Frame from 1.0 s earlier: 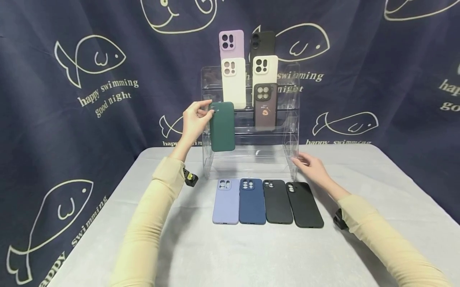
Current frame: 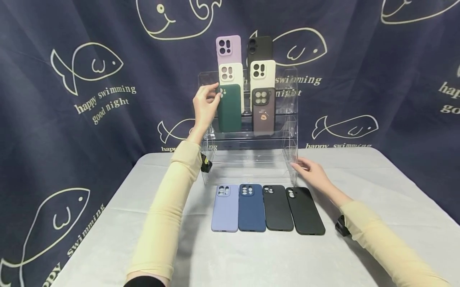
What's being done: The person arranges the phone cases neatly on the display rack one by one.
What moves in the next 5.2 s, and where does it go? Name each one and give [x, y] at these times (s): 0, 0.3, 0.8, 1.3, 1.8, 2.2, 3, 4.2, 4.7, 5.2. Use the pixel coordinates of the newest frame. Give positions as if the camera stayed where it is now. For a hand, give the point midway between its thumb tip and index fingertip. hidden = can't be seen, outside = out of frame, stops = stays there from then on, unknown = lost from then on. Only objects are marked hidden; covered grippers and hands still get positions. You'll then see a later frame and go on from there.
left hand: [223, 88] [226, 91] [226, 97] [222, 104] [218, 119] [222, 138] [219, 164] [217, 182] [223, 189] [222, 192]

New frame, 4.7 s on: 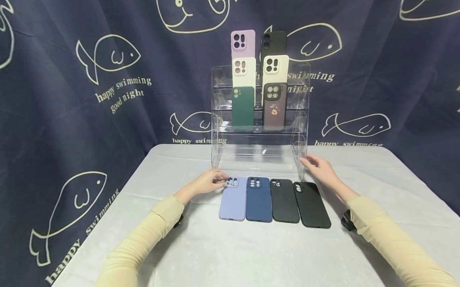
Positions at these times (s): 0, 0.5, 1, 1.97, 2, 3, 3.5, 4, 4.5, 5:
periwinkle blue phone case: [233, 199] [231, 202] [231, 205] [230, 208] [230, 208] [230, 203] [231, 194] [231, 186] [234, 168] [246, 147]
left hand: [232, 182] [231, 184] [231, 184] [227, 190] [227, 190] [230, 181] [231, 171] [231, 162] [231, 146] [242, 126]

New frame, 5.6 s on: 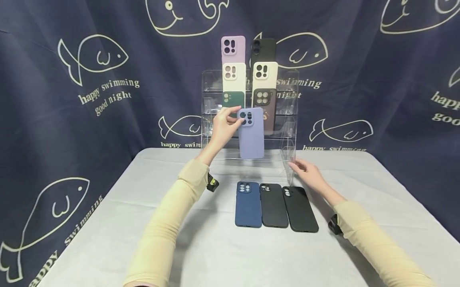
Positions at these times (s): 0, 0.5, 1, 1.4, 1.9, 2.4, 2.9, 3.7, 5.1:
periwinkle blue phone case: [252, 133] [262, 124] [264, 133] stops
left hand: [246, 113] [257, 106] [262, 113] [261, 117] [256, 124] [249, 139] [246, 155] [245, 177] [246, 189]

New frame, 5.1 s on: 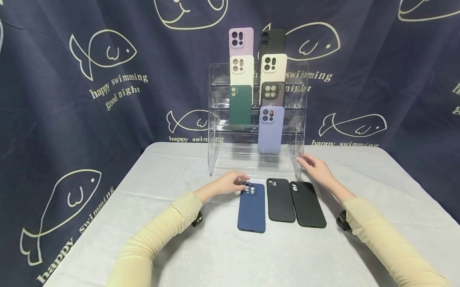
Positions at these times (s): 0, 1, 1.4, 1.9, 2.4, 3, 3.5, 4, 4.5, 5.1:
navy blue phone case: [252, 207] [252, 208] [251, 206] [251, 198] [247, 185] [241, 156] [239, 131] [238, 121] [240, 130] [241, 130]
left hand: [253, 184] [248, 189] [247, 186] [250, 175] [246, 161] [237, 135] [233, 109] [232, 104] [237, 110] [233, 114]

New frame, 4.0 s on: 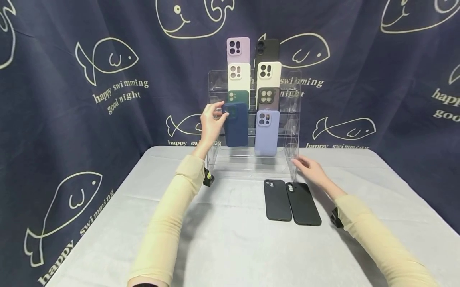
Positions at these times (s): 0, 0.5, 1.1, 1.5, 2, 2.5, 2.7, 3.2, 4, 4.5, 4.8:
navy blue phone case: [236, 124] [240, 131] [244, 130] [230, 128] stops
black phone case with two lens holes: [303, 203] [303, 203] [303, 203] [303, 203] [303, 203] [303, 203] [304, 204] [305, 206] [303, 185] [285, 163] [272, 158]
left hand: [230, 108] [234, 114] [231, 118] [227, 126] [218, 141] [209, 154] [208, 156] [212, 159] stops

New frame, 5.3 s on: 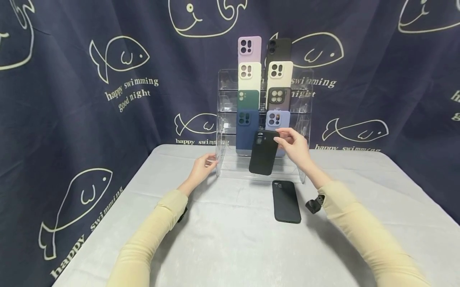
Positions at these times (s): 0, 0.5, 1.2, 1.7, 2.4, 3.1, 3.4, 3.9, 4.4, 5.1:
black phone case with two lens holes: [264, 152] [252, 150] [247, 154] stops
charcoal phone case with square camera cutout: [286, 202] [286, 202] [286, 202] [286, 202] [286, 202] [286, 202] [286, 202] [287, 209] [287, 209] [286, 176]
right hand: [281, 134] [266, 134] [263, 140] [272, 154] [285, 176] [291, 182] [292, 186] [293, 192] [296, 193] [299, 157]

